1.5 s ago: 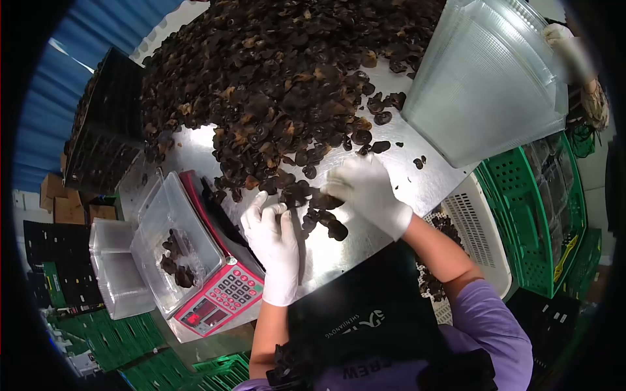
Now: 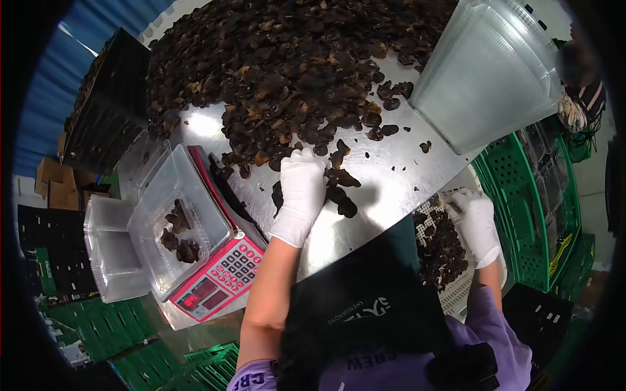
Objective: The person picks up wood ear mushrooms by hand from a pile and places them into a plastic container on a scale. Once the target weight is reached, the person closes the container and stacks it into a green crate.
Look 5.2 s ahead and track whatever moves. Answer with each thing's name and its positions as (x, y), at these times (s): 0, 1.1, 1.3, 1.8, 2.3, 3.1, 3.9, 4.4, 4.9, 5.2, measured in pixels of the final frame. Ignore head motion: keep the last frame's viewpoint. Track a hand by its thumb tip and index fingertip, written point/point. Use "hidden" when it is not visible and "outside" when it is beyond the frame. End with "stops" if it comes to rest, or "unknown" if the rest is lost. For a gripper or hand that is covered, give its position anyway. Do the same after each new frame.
handful of dark wood ear mushrooms: (339, 192) (339, 192) (339, 192) (339, 192) (339, 192) (313, 188) (173, 225) (171, 241) stops
left hand: (320, 178)/(321, 166) (302, 166)/(292, 155) (303, 177)/(295, 170) (318, 150)/(309, 150) (296, 219)/(286, 218) (310, 221)/(283, 159) (188, 239)/(159, 208) (165, 266)/(140, 240) (242, 257)/(238, 240) (313, 196)/(300, 171)
right hand: (452, 207)/(453, 203) (385, 182)/(383, 174) (338, 151)/(339, 150) (473, 206)/(469, 200) (356, 165)/(360, 158) (330, 219)/(326, 158) (193, 229)/(171, 196) (231, 132)/(225, 103) (344, 182)/(329, 155) (358, 174)/(352, 155)

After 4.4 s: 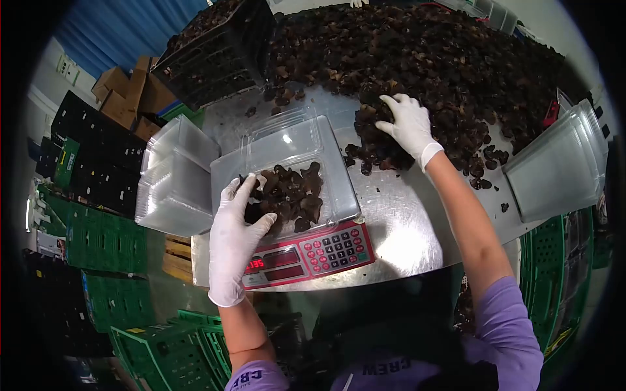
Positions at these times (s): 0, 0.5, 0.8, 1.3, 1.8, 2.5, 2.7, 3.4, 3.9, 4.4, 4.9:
small handful of dark wood ear mushrooms: hidden hidden hidden hidden (434, 203) (434, 203) (434, 203) (435, 204) (285, 198) (287, 192) hidden
left hand: (268, 219)/(254, 181) (378, 237)/(385, 221) (425, 212)/(423, 188) (426, 186)/(420, 174) (418, 203)/(412, 198) (412, 185)/(411, 178) (405, 203)/(402, 191) (422, 208)/(424, 192) (281, 217)/(263, 179) (287, 227)/(274, 196) (429, 249)/(431, 231)
right hand: (379, 129)/(382, 103) (449, 211)/(449, 184) (461, 208)/(463, 192) (449, 193)/(448, 187) (460, 186)/(457, 184) (464, 217)/(467, 199) (460, 214)/(462, 198) (432, 213)/(431, 194) (308, 214)/(297, 175) (418, 179)/(418, 164) (461, 212)/(466, 194)

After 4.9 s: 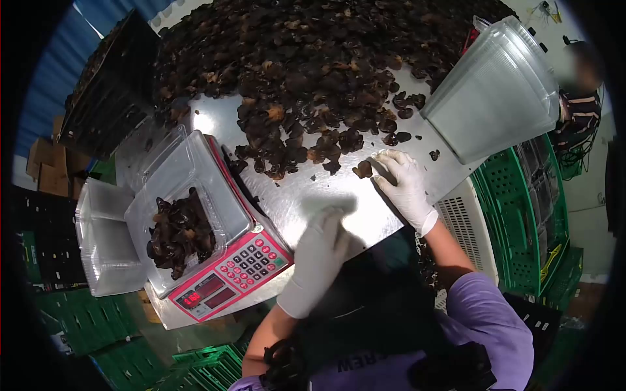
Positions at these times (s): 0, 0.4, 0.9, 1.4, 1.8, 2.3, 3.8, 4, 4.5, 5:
few dark wood ear mushroom pieces: hidden (325, 159) (320, 176) (251, 207) (177, 242) hidden hidden hidden hidden hidden
left hand: (347, 234)/(343, 214) (336, 178)/(323, 162) (317, 180)/(312, 168) (320, 166)/(317, 163) (181, 242)/(168, 236) (175, 251)/(146, 233) (395, 267)/(391, 245) (355, 222)/(343, 205) (274, 175)/(270, 173) (229, 248)/(211, 239)
right hand: (378, 179)/(377, 158) (374, 178)/(373, 163) (358, 172)/(360, 163) (342, 148)/(335, 132) (333, 153)/(329, 144) (184, 227)/(168, 212) (429, 139)/(426, 127) (387, 152)/(381, 143) (278, 119)/(271, 101) (311, 108)/(308, 113)

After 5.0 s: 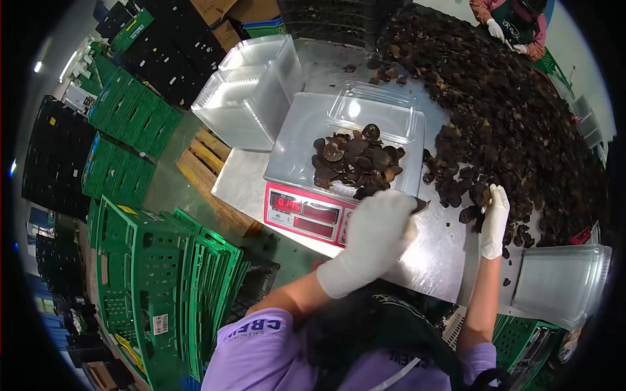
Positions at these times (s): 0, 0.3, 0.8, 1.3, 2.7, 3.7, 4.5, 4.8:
clear plastic clamshell container: (365, 142) (365, 142) (365, 142) (365, 142) (365, 142) (365, 142) (353, 163) (329, 163)
dark wood ear mushroom piece: (418, 205) (346, 171) hidden hidden hidden hidden hidden hidden
dark wood ear mushroom piece: (483, 198) (472, 188) (406, 171) hidden hidden hidden hidden hidden
left hand: (407, 219)/(410, 203) (349, 188)/(348, 168) (302, 185)/(298, 169) (326, 180)/(328, 164) (346, 170)/(334, 149) (304, 115)/(301, 107) (320, 173)/(310, 160) (281, 206)/(280, 174)
right hand: (492, 185)/(488, 185) (486, 179)/(477, 169) (391, 176)/(405, 165) (406, 197)/(403, 181) (385, 178)/(383, 167) (423, 262)/(422, 251) (394, 199)/(396, 187) (379, 204)/(381, 184)

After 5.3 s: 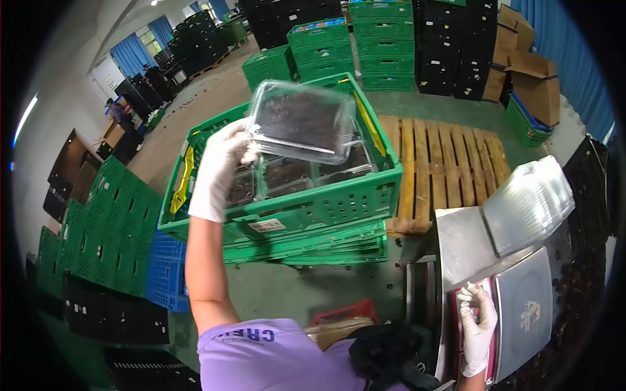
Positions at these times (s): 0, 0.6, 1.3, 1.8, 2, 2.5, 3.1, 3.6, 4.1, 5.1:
clear plastic clamshell container: (301, 121) (228, 209) (239, 199) hidden hidden hidden hidden hidden hidden hidden
clear plastic clamshell container: hidden hidden hidden hidden hidden (555, 197) (527, 333) stops
left hand: (248, 140)/(254, 126) (199, 215)/(197, 222) (241, 221)/(241, 196) (496, 205)/(520, 194) (536, 218)/(543, 218) (553, 217)/(561, 218) (492, 382)/(509, 381) outside outside outside
right hand: (464, 308)/(473, 288) (458, 315)/(456, 308) (449, 324)/(449, 318) (452, 357)/(460, 348) (454, 386)/(462, 381) outside (510, 369)/(517, 368) unknown

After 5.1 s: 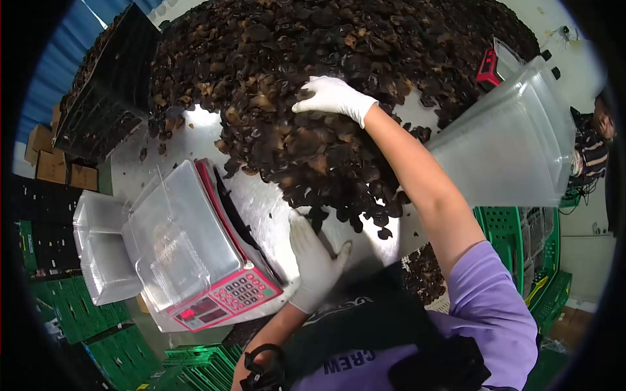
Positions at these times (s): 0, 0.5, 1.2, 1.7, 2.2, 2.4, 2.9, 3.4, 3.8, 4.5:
dark wood ear mushroom piece: hidden (387, 237) (379, 240) (363, 266) stops
brown wood ear mushroom piece: hidden hidden hidden hidden hidden hidden hidden (302, 239) (339, 263) (339, 263)
left hand: (347, 246)/(300, 219) (338, 253)/(302, 224) (326, 251)/(317, 250) (299, 189)/(300, 180) (301, 193)/(304, 177) (285, 206)/(286, 204) (294, 186)/(294, 162) (291, 249)/(287, 244) (333, 248)/(309, 218) (340, 279)/(311, 246)
right hand: (295, 111)/(304, 88) (395, 172)/(388, 137) (373, 247)/(373, 232) (359, 208)/(360, 187) (391, 180)/(392, 176) (390, 210)/(390, 203) (340, 219)/(332, 207) (332, 183)/(335, 162) (385, 187)/(386, 176) (368, 215)/(370, 207)

